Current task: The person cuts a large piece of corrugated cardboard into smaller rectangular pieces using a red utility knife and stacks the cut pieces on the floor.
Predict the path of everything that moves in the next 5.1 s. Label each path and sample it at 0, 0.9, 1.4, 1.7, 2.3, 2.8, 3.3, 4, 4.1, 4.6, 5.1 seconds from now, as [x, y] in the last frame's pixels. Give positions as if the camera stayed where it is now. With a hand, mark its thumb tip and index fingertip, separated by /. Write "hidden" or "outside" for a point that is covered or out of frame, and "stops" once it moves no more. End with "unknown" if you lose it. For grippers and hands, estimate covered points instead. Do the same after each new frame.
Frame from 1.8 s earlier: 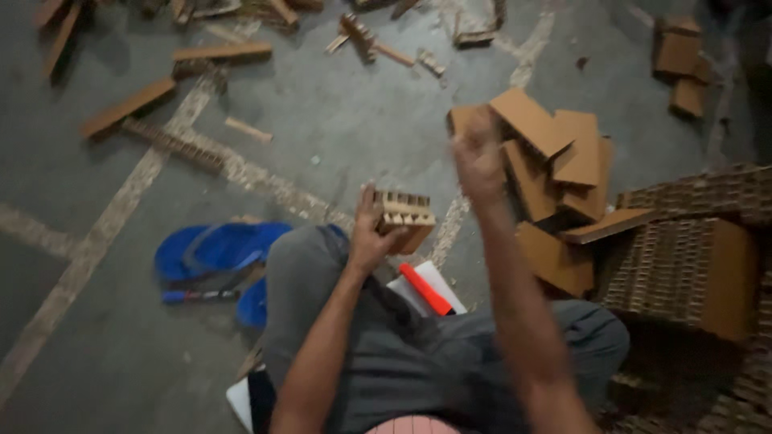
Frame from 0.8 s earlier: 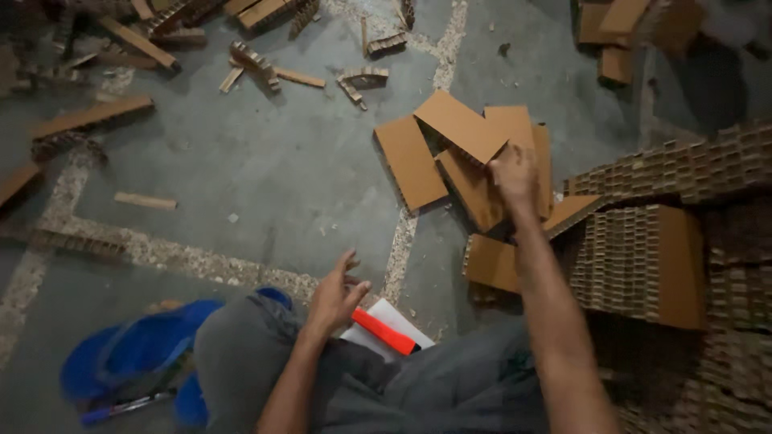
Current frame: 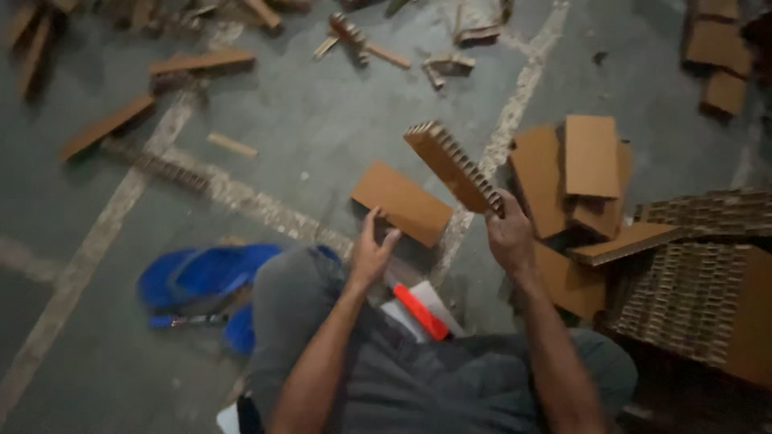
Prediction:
red utility knife: [421, 312] [421, 312] [417, 272] [403, 240] [396, 217] [397, 217] [397, 214] [396, 216] [395, 215] [393, 211] [395, 242]
rectangular honeycomb cardboard piece: [402, 203] [365, 222] [385, 223] [390, 216] stops
rectangular honeycomb cardboard piece: [452, 166] [469, 168] stops
left hand: [398, 235]/[381, 209] [367, 227]/[361, 190] [371, 239]/[371, 199] [383, 243]/[378, 201] stops
right hand: [493, 211]/[495, 191] [439, 259]/[447, 240] [423, 285]/[426, 266] [409, 258]/[414, 228] [403, 241]/[405, 208] [404, 240]/[407, 208] [404, 239]/[408, 205] [405, 239]/[409, 206] [405, 237]/[408, 205] [401, 223]/[404, 197] [410, 262]/[407, 227]

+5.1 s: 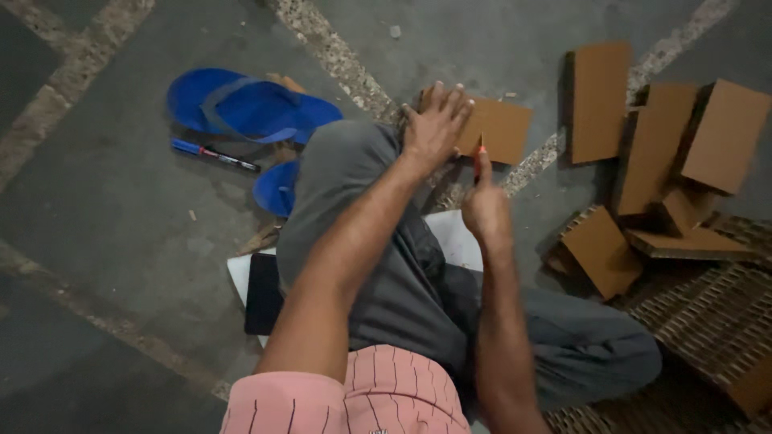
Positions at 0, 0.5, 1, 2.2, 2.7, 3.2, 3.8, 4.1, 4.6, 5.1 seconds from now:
red utility knife: [479, 162] [463, 231] [480, 244] stops
rectangular honeycomb cardboard piece: [476, 127] [466, 123] [491, 197] [482, 182] [479, 184] [487, 188] [490, 161] [495, 166] [495, 193] [495, 188]
left hand: [457, 154]/[472, 101] [455, 158]/[464, 97] [480, 217]/[471, 189] [480, 215]/[487, 197] [488, 220]/[488, 206] [495, 223]/[498, 193] [474, 179]/[477, 129] [476, 184]/[485, 136] [475, 206]/[498, 180] [478, 184]/[492, 163]
right hand: [475, 188]/[488, 148] [464, 246]/[474, 216] [500, 204]/[510, 191] [488, 197]/[509, 186] [504, 193]/[506, 191] [557, 188]/[546, 187] [527, 183]/[551, 177] [601, 127]/[638, 100] [567, 181]/[572, 156] [574, 185]/[588, 164]

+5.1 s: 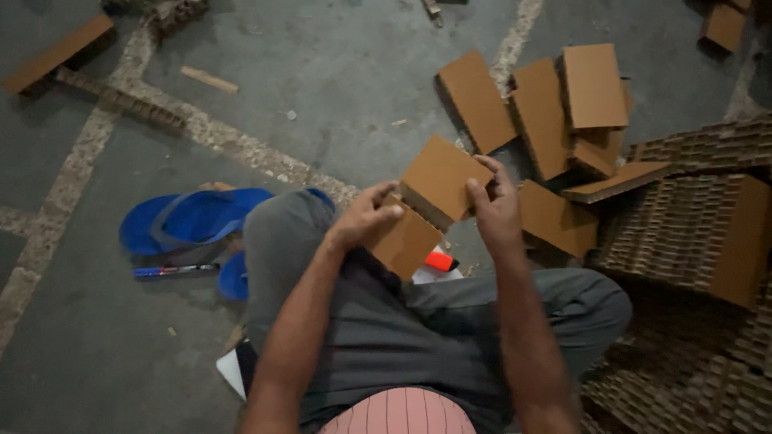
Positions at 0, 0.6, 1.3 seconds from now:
rectangular honeycomb cardboard piece: [425, 206] [555, 126] [732, 16]
rectangular honeycomb cardboard piece: [596, 152] [596, 152] [558, 100]
left hand: [397, 209]/[405, 187] [370, 176]/[367, 163] [376, 174]/[373, 162]
right hand: [469, 179]/[473, 158] [640, 136]/[653, 129] [551, 148]/[569, 120]

